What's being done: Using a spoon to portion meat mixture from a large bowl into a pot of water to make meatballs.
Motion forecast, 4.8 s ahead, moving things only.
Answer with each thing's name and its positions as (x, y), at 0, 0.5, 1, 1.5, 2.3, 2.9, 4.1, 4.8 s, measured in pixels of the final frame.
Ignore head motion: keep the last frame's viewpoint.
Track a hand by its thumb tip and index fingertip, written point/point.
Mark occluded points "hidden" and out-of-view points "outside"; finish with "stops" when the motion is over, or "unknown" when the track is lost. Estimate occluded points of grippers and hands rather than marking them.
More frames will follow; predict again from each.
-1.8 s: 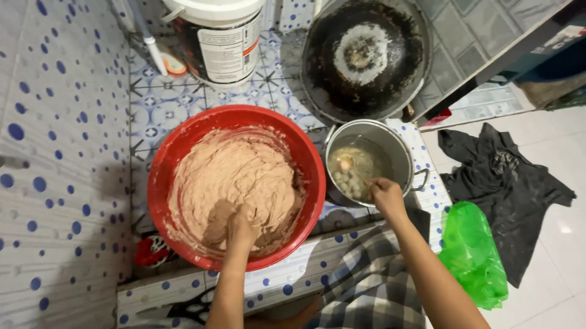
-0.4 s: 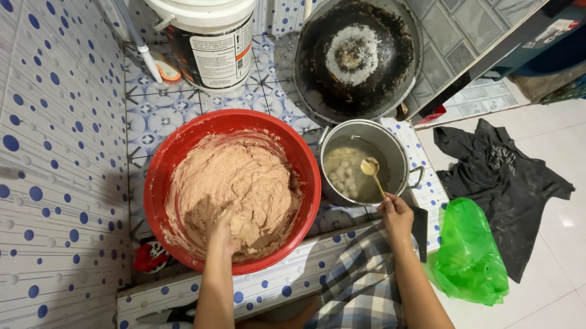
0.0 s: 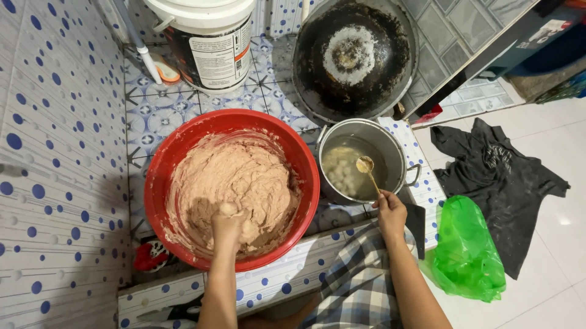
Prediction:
gold metal spoon: (372, 177) (373, 177) (373, 178) (373, 178) (372, 179) (349, 171) (256, 207) (310, 189)
pale meatball: hidden hidden hidden (218, 207) (225, 208) (233, 206) (245, 206) (294, 177)
left hand: (246, 209)/(237, 209) (244, 203)/(239, 202) (236, 201)/(234, 206) (237, 215)/(231, 209) (247, 207)/(237, 213) (253, 206)/(243, 199) (258, 212)/(258, 207) (258, 220)/(245, 212)
right hand: (382, 196)/(377, 192) (384, 198)/(379, 192) (383, 198)/(379, 192) (383, 198)/(378, 193) (383, 198)/(379, 194) (366, 194)/(361, 188) (285, 228)/(277, 215) (333, 203)/(331, 208)

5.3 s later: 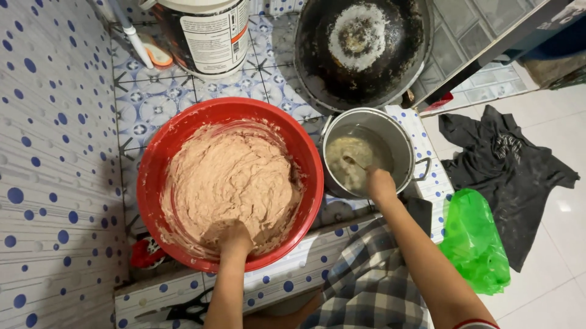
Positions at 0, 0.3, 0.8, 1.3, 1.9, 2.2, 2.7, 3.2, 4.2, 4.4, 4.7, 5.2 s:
gold metal spoon: (358, 165) (362, 166) (384, 170) (391, 176) (392, 175) (392, 175) (392, 174) (393, 175) (394, 174) (372, 175) (287, 195) (271, 221)
pale meatball: hidden hidden hidden hidden hidden hidden hidden hidden hidden hidden (240, 210) (254, 211)
left hand: (245, 240)/(238, 229) (250, 237)/(243, 231) (240, 202)/(234, 199) (240, 209)/(222, 220) (249, 207)/(233, 204) (248, 205)/(231, 214) (256, 213)/(240, 202) (236, 203)/(241, 209) (249, 208)/(247, 209) (261, 219)/(247, 210) (262, 215)/(248, 219) (253, 219)/(259, 212)
right hand: (371, 174)/(367, 172) (375, 172)/(375, 174) (400, 188)/(396, 185) (401, 198)/(397, 191) (403, 197)/(399, 191) (403, 198)/(399, 192) (403, 197)/(399, 191) (403, 197)/(400, 191) (404, 196)/(400, 190) (388, 200)/(384, 194) (321, 224)/(310, 214) (296, 241)/(286, 234)

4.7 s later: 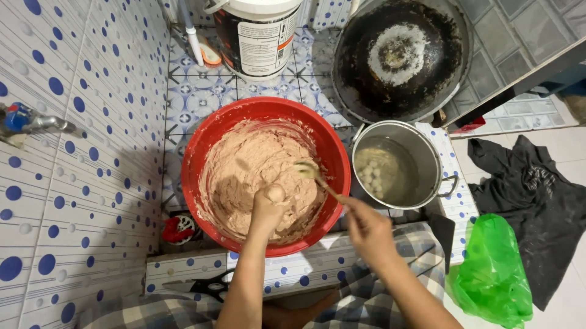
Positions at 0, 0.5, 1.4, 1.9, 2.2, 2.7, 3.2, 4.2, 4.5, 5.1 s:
gold metal spoon: (320, 182) (302, 205) (387, 180) (319, 211) (312, 219) (321, 210) (325, 201) stops
left hand: (293, 200)/(281, 202) (281, 206)/(287, 202) (282, 208)/(279, 208) (273, 178)/(271, 190) (302, 194)/(299, 184) (283, 191)/(273, 190) (276, 196)/(281, 198) (298, 193)/(291, 188) (298, 190)/(282, 196) (291, 196)/(283, 197)
right hand: (349, 212)/(340, 200) (323, 226)/(314, 219) (400, 191)/(395, 188) (341, 223)/(334, 221) (325, 225)/(317, 223) (344, 222)/(337, 219) (344, 218)/(338, 215) stops

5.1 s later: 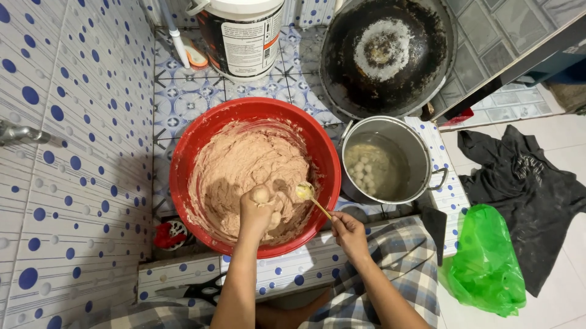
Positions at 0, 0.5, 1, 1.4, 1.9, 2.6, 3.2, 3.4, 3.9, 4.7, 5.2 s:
gold metal spoon: (315, 202) (315, 202) (313, 194) (295, 190) (286, 203) (349, 176) (379, 174) (377, 156) (296, 220) (292, 182) (291, 183)
pale meatball: (261, 195) (266, 195) (267, 195) (268, 196) (269, 197) (335, 163) hidden hidden hidden hidden hidden
left hand: (280, 198)/(271, 200) (286, 193)/(277, 186) (277, 188)/(277, 189) (286, 201)/(279, 191) (277, 206)/(275, 198) (271, 208)/(270, 196) (276, 208)/(273, 199) (277, 198)/(269, 194) (275, 192)/(271, 190) (276, 197)/(263, 198) (283, 197)/(271, 193)
right hand: (334, 218)/(328, 213) (335, 218)/(328, 213) (335, 212)/(328, 207) (325, 216)/(314, 205) (309, 224)/(302, 214) (371, 190)/(368, 198) (390, 185)/(385, 180) (391, 175)/(386, 171) (319, 228)/(311, 226) (307, 199)/(302, 191) (307, 203)/(301, 194)

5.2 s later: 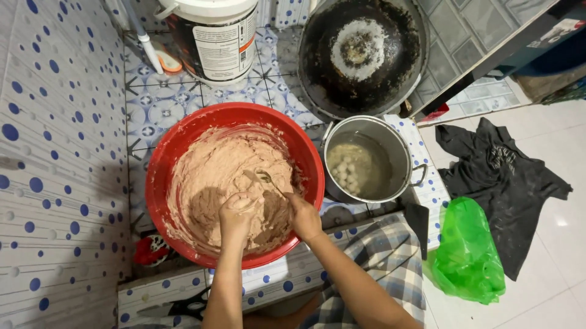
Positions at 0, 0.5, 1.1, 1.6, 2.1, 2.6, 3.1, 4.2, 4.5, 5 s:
gold metal spoon: (274, 186) (275, 184) (274, 185) (275, 185) (274, 185) (277, 180) (266, 192) (357, 175) (360, 175) (306, 194)
pale meatball: hidden hidden hidden (244, 201) (246, 201) (246, 200) (245, 200) (345, 167) hidden hidden
left hand: (266, 201)/(254, 198) (257, 195)/(254, 197) (257, 192)/(258, 198) (263, 200)/(255, 206) (270, 199)/(256, 197) (261, 188)/(258, 191) (269, 203)/(259, 203) (258, 209)/(255, 213) (258, 211)/(253, 215) (250, 201)/(241, 203)
right hand: (291, 205)/(285, 196) (293, 204)/(286, 194) (292, 204)/(285, 195) (291, 203)/(285, 195) (291, 203)/(284, 195) (295, 196)/(289, 191) (298, 213)/(287, 205) (372, 184)/(370, 182) (371, 183)/(367, 181) (331, 208)/(328, 204)

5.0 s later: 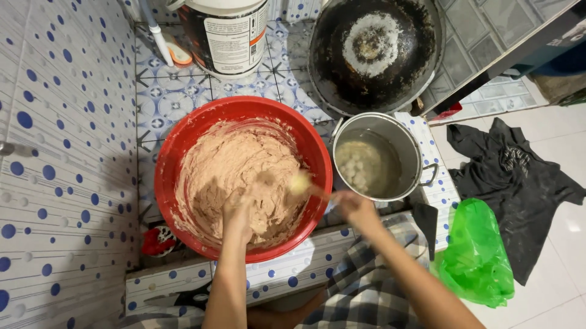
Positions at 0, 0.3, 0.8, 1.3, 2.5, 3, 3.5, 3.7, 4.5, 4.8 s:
gold metal spoon: (313, 190) (280, 223) (299, 208) (286, 182) (283, 180) (283, 179) (284, 180) (284, 180) (288, 175) (279, 183)
left hand: (257, 196)/(248, 198) (255, 185)/(256, 182) (242, 191)/(237, 192) (260, 201)/(249, 204) (276, 192)/(268, 190) (255, 182)/(265, 199) (271, 195)/(262, 203) (265, 189)/(265, 193) (266, 183)/(264, 189) (279, 196)/(265, 188)
right hand: (338, 205)/(334, 201) (307, 225)/(301, 226) (325, 217)/(318, 213) (303, 198)/(297, 192) (302, 202)/(295, 191) (301, 200)/(295, 191) (300, 200)/(294, 190) (300, 200)/(294, 191) (308, 193)/(300, 187) (308, 206)/(298, 197)

